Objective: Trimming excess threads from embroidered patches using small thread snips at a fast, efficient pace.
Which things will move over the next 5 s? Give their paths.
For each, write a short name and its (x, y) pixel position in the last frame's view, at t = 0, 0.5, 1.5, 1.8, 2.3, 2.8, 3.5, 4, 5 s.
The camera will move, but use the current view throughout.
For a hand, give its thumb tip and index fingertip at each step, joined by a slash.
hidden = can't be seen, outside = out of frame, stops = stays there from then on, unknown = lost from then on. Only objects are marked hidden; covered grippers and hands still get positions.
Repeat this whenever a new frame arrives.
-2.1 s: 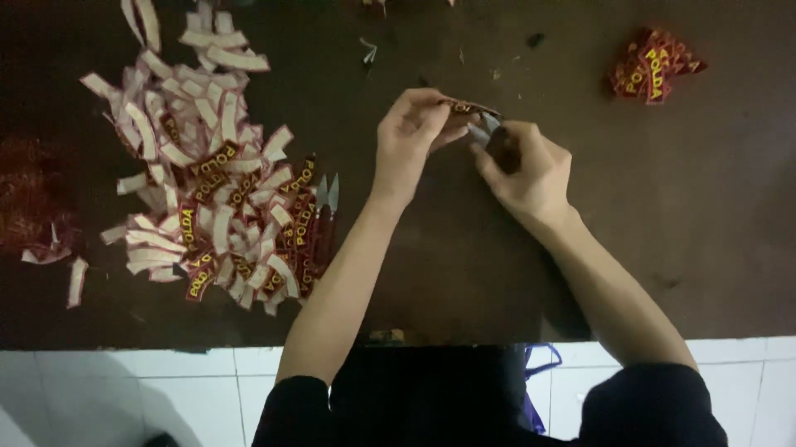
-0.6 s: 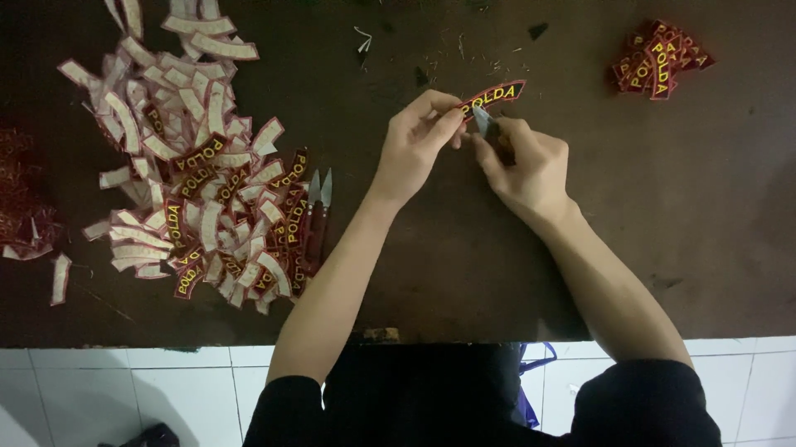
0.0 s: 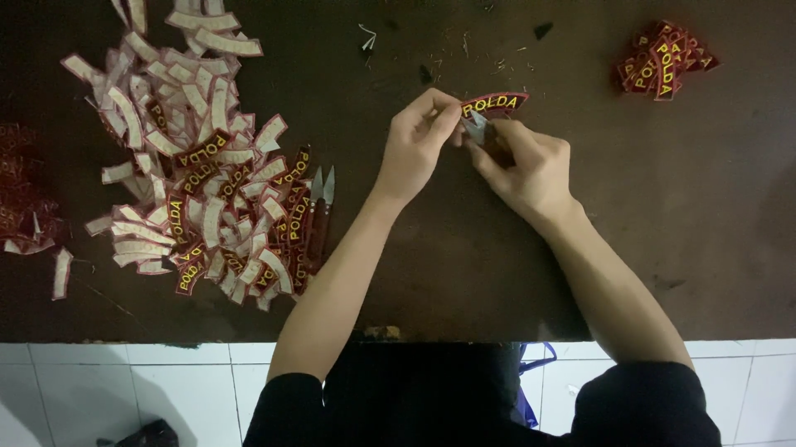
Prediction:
red and black POLDA patch: (493, 103) (492, 95) (502, 109) (491, 95) (492, 100) (489, 90) (497, 93) (494, 85) (497, 96)
dark-handled thread snips: (490, 137) (487, 136) (495, 131) (492, 133) (491, 133) (494, 135) (502, 128) (497, 127) (517, 139)
left hand: (459, 109)/(468, 119) (457, 107)/(467, 114) (468, 113)/(477, 114) (459, 107)/(469, 106) (462, 111)/(469, 114) (459, 108)/(468, 110) (464, 112)/(471, 106) (470, 116)/(476, 101) (478, 132)/(487, 123)
right hand: (473, 146)/(493, 130) (477, 142)/(492, 131) (475, 140)/(497, 135) (475, 136)/(496, 134) (471, 139)/(495, 129) (477, 142)/(492, 133) (487, 135)/(504, 129) (485, 132)/(500, 128) (493, 123)/(499, 115)

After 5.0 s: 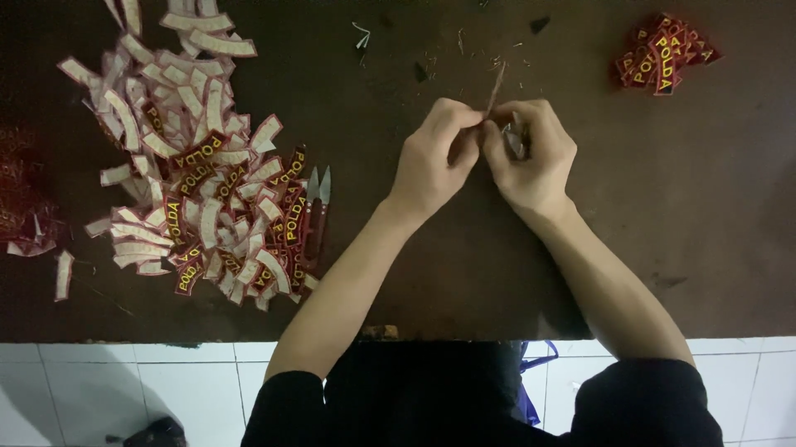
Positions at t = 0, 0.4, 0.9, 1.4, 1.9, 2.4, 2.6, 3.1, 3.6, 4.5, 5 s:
red and black POLDA patch: (494, 93) (498, 103) (444, 73) (477, 92) (472, 94) (471, 98) (473, 99) (472, 99) (475, 103) (471, 108) (471, 101)
dark-handled thread snips: (514, 137) (519, 134) (522, 144) (498, 121) (495, 125) (492, 126) (492, 125) (493, 127) (491, 129) (485, 133) (494, 127)
left hand: (475, 130)/(483, 120) (481, 130)/(484, 120) (429, 97)/(428, 101) (453, 109)/(464, 100) (453, 106)/(459, 109) (451, 103)/(450, 120) (453, 106)/(455, 117) (451, 109)/(456, 117) (454, 109)/(456, 119) (450, 108)/(453, 122) (453, 109)/(460, 112)
right hand: (490, 120)/(495, 112) (503, 122)/(504, 122) (508, 135)/(508, 145) (481, 124)/(501, 112) (480, 126)/(497, 117) (479, 132)/(494, 122) (478, 131)/(497, 122) (477, 132)/(496, 122) (479, 133)/(495, 119) (477, 133)/(486, 129) (483, 130)/(495, 123)

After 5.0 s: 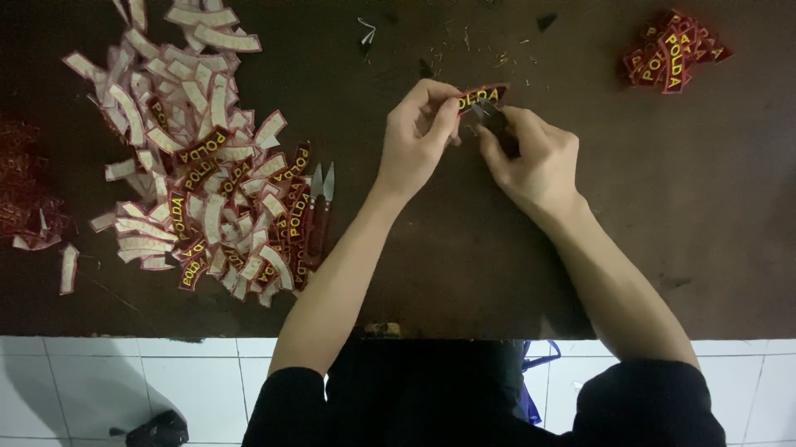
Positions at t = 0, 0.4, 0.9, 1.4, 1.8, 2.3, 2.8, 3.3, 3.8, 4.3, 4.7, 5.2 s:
red and black POLDA patch: (475, 98) (478, 100) (475, 98) (475, 102) (476, 102) (477, 102) (480, 104) (468, 127) (479, 112) (478, 116) (485, 115) (407, 62)
dark-handled thread snips: (498, 124) (499, 123) (503, 119) (496, 123) (499, 122) (496, 126) (525, 132) (511, 132) (533, 128) (537, 117) (544, 115) (512, 175)
left hand: (457, 105)/(464, 109) (461, 111)/(473, 108) (458, 108)/(473, 102) (468, 106)/(473, 112) (461, 106)/(470, 113) (464, 108)/(468, 118) (467, 110)/(477, 106) (483, 127)/(486, 123) (472, 123)/(472, 127) (475, 109)/(475, 119) (472, 109)/(473, 119) (385, 84)/(400, 89)
right hand: (486, 127)/(499, 121) (484, 128)/(496, 113) (486, 125)/(503, 105) (479, 129)/(497, 116) (479, 126)/(497, 112) (482, 126)/(495, 115) (497, 124)/(514, 102) (504, 120)/(500, 110) (523, 121)/(521, 114) (499, 113)/(499, 118) (507, 108)/(501, 111) (492, 189)/(471, 210)

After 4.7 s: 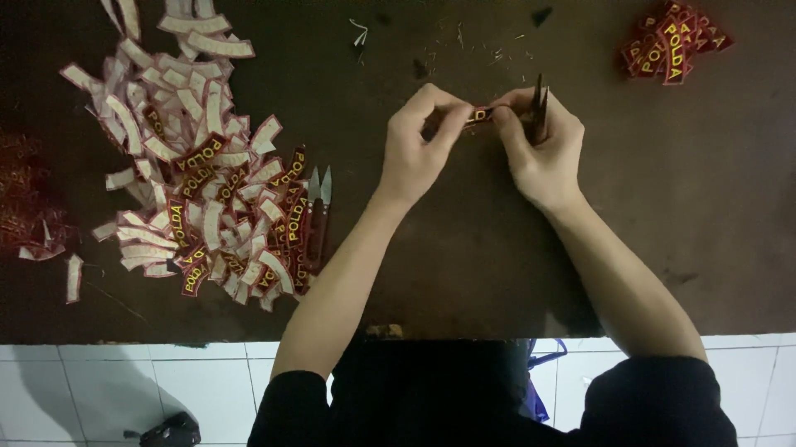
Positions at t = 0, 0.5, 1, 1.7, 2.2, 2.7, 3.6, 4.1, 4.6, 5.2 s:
red and black POLDA patch: (480, 114) (399, 63) (373, 68) (460, 83) (455, 79) (472, 92) (475, 91) (464, 88) (464, 101) (454, 92)
dark-handled thread snips: (540, 112) (509, 174) (476, 125) outside (514, 130) (489, 119) (485, 123) (508, 111) (533, 111) (486, 120)
left hand: (466, 108)/(467, 119) (377, 86)/(393, 90) (369, 95)/(372, 87) (444, 108)/(448, 104) (437, 92)/(444, 92) (454, 109)/(459, 104) (455, 114)/(464, 106) (445, 107)/(454, 97) (456, 103)/(461, 105) (443, 97)/(450, 98)
right hand: (502, 107)/(496, 109) (488, 189)/(469, 210) (441, 140)/(428, 154) outside (488, 133)/(515, 115) (468, 128)/(494, 109) (471, 129)/(481, 121) (489, 121)/(502, 106) (516, 105)/(510, 85) (465, 131)/(488, 117)

